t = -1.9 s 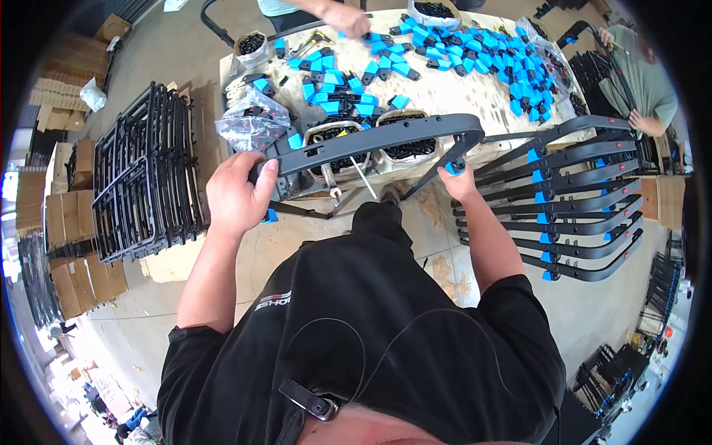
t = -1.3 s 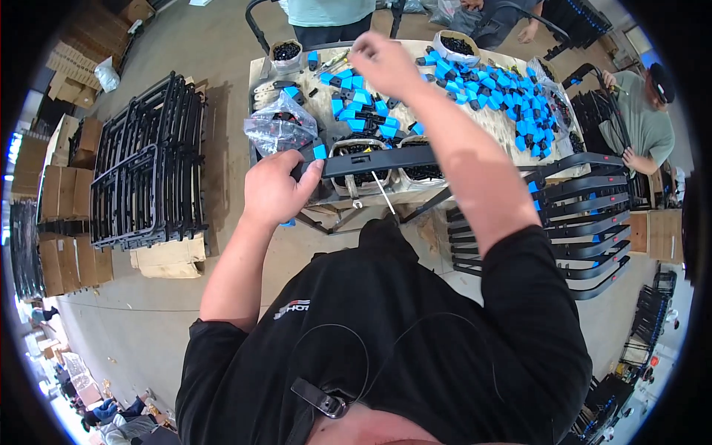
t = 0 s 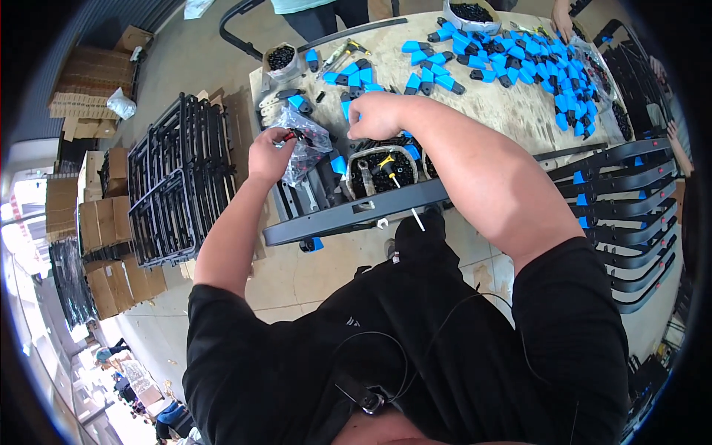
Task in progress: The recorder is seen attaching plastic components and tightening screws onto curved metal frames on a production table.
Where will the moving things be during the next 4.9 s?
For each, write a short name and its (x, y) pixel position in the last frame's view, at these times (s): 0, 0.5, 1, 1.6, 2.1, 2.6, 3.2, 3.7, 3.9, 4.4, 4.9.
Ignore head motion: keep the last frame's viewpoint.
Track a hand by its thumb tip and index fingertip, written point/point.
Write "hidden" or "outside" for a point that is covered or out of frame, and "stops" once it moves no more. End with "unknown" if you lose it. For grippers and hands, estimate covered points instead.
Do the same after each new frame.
curved black metal frame with blue fittings: (392, 202) (395, 183) (394, 184) (397, 173) (390, 238) (480, 293) (631, 296) (651, 273) (651, 270) (649, 274) (650, 279)
small red and black clip: (290, 136) (349, 188) (362, 202) (367, 196) (368, 248) (478, 319) (633, 319) (652, 300) stops
left hand: (293, 143)/(287, 137) (352, 204)/(350, 188) (358, 219)/(359, 194) (336, 233)/(316, 199) (300, 236)/(290, 242) (371, 287)/(365, 294) (599, 353)/(600, 351) (621, 319)/(621, 316) (623, 314)/(622, 312) (622, 316)/(621, 314) (623, 320)/(619, 317)
right hand: (351, 141)/(357, 131) (354, 129)/(360, 117) (353, 127)/(358, 116) (364, 116)/(370, 107) (351, 209)/(359, 198) (562, 333)/(567, 321) (662, 341)/(662, 332) (563, 367)/(559, 367) (550, 369)/(546, 371) (554, 355)/(550, 357) (545, 350)/(543, 352)

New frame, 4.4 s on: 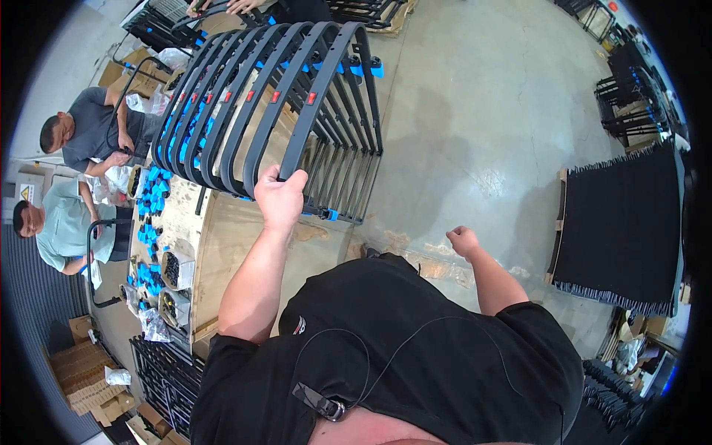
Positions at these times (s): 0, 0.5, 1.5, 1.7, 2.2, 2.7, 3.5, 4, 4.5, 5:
curved black metal frame with blue fittings: (318, 85) (311, 88) (251, 169) stops
curved black metal frame: hidden hidden hidden hidden (186, 394) (186, 394) (186, 394) (186, 394) (181, 411) (179, 443)
left hand: (299, 172)/(294, 175) (299, 174)/(291, 182) (287, 391)/(295, 391) (297, 399)/(302, 399) (295, 418)/(301, 417) (298, 428)/(302, 425) (246, 439)/(253, 438) (222, 443)/(228, 443) (197, 439)/(201, 438) outside
right hand: (447, 234)/(452, 237) (444, 239)/(449, 240) (299, 272)/(301, 268) (246, 309)/(248, 303) (210, 395)/(210, 391) (208, 384)/(208, 379) (186, 383)/(189, 380) (184, 381)/(186, 381) (160, 415)/(161, 414) outside

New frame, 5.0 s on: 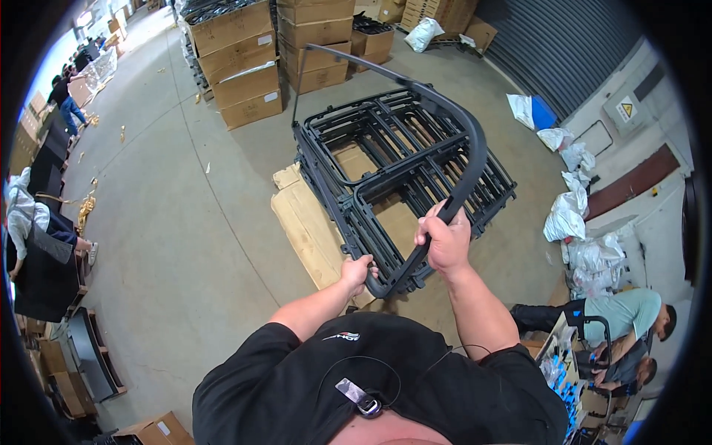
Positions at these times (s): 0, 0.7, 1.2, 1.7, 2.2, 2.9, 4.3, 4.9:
curved black metal frame: (447, 214) (458, 408) outside outside outside outside outside (553, 436)
left hand: (370, 256)/(371, 260) (339, 368)/(339, 364) (380, 372)/(372, 370) (505, 428)/(516, 419) (508, 437)/(508, 432) outside (540, 424)/(534, 428) (555, 411)/(550, 415)
right hand: (428, 218)/(440, 220) (471, 439)/(474, 428) outside outside outside outside outside outside

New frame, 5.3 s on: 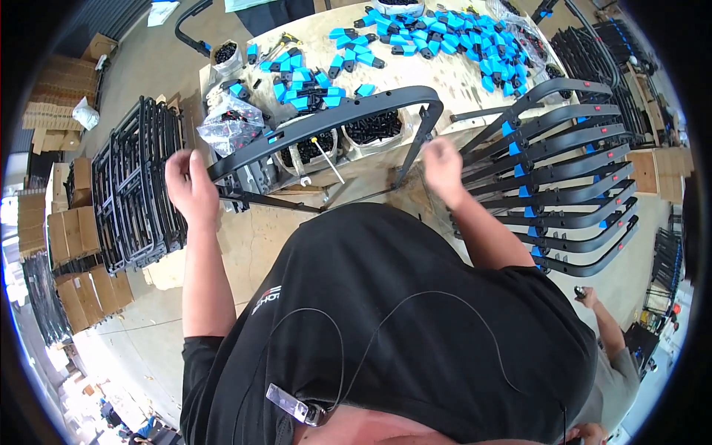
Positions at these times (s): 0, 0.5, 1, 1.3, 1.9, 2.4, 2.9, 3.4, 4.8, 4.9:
left hand: (199, 152)/(199, 152) (258, 127)/(246, 139) (256, 130)/(244, 141) (259, 127)/(247, 139) stops
right hand: (425, 148)/(426, 147) (364, 129)/(365, 128) (370, 119)/(370, 119) (355, 99)/(355, 106) (365, 127)/(367, 124) (371, 115)/(373, 113) (379, 102)/(379, 105) (357, 123)/(358, 115) (336, 87)/(343, 93) (331, 106)/(335, 108)

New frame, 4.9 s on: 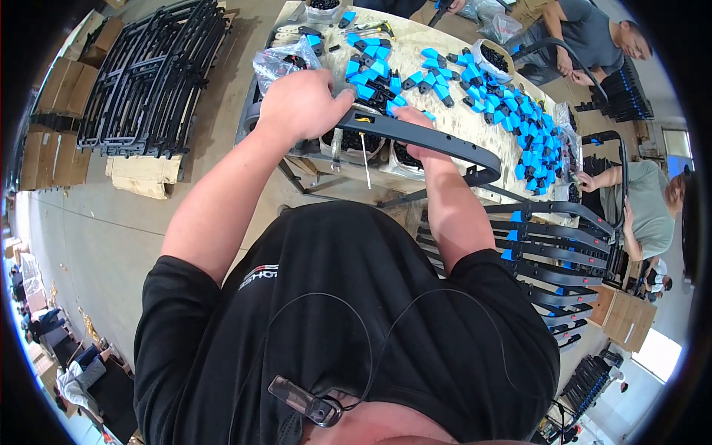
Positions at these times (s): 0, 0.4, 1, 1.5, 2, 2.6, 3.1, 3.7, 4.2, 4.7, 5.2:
curved black metal frame: (387, 127) (383, 127) (386, 127) (389, 128) (388, 127) (393, 129) (398, 130) (387, 129) (383, 128) (405, 131) (400, 132)
right hand: (395, 114)/(396, 118) (369, 133)/(371, 133) (365, 132)/(366, 133) (370, 137)/(369, 137) (374, 136)/(370, 133) (365, 132)/(363, 133) (371, 133)/(367, 133) (359, 129)/(358, 128) (364, 136)/(363, 133) (400, 174)/(397, 179) (450, 45)/(446, 82)

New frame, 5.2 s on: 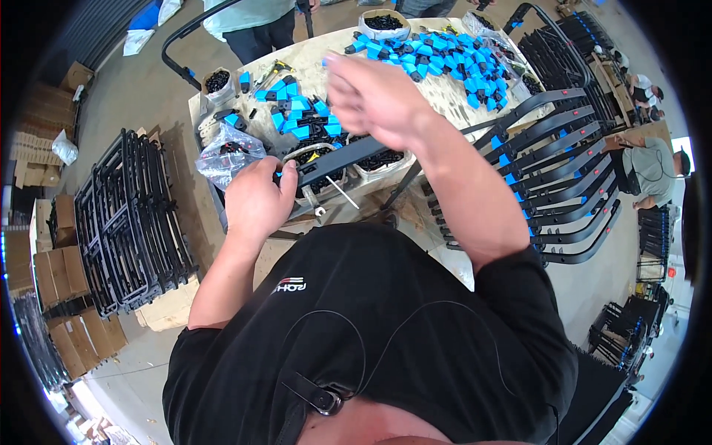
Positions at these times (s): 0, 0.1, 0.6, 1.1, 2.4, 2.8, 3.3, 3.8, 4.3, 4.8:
curved black metal frame: (347, 156) (344, 157) (327, 168) stops
blue and black plastic connector: hidden hidden hidden hidden (261, 166) (221, 182) (382, 177) (412, 151) stops
blue and black plastic connector: hidden hidden hidden (282, 116) (247, 177) (196, 194) (363, 196) (455, 198) (448, 192) (444, 196)
handful of small black screws: hidden hidden hidden hidden hidden hidden hidden hidden (478, 171) (458, 197)
left hand: (291, 167)/(278, 175) (290, 167)/(277, 173) (236, 162)/(237, 163) (285, 122)/(275, 109) (257, 165)/(258, 163) (210, 212)/(228, 157) (379, 174)/(372, 173) (467, 204)/(460, 201) (462, 192)/(458, 197) (456, 198)/(452, 204)
right hand: (331, 61)/(350, 95) (286, 50)/(306, 78) (281, 85)/(297, 92) (292, 72)/(306, 81) (287, 83)/(303, 87) (292, 49)/(307, 61) (480, 151)/(484, 165) (499, 155)/(490, 171) (482, 154)/(477, 167) (458, 180)/(454, 194)

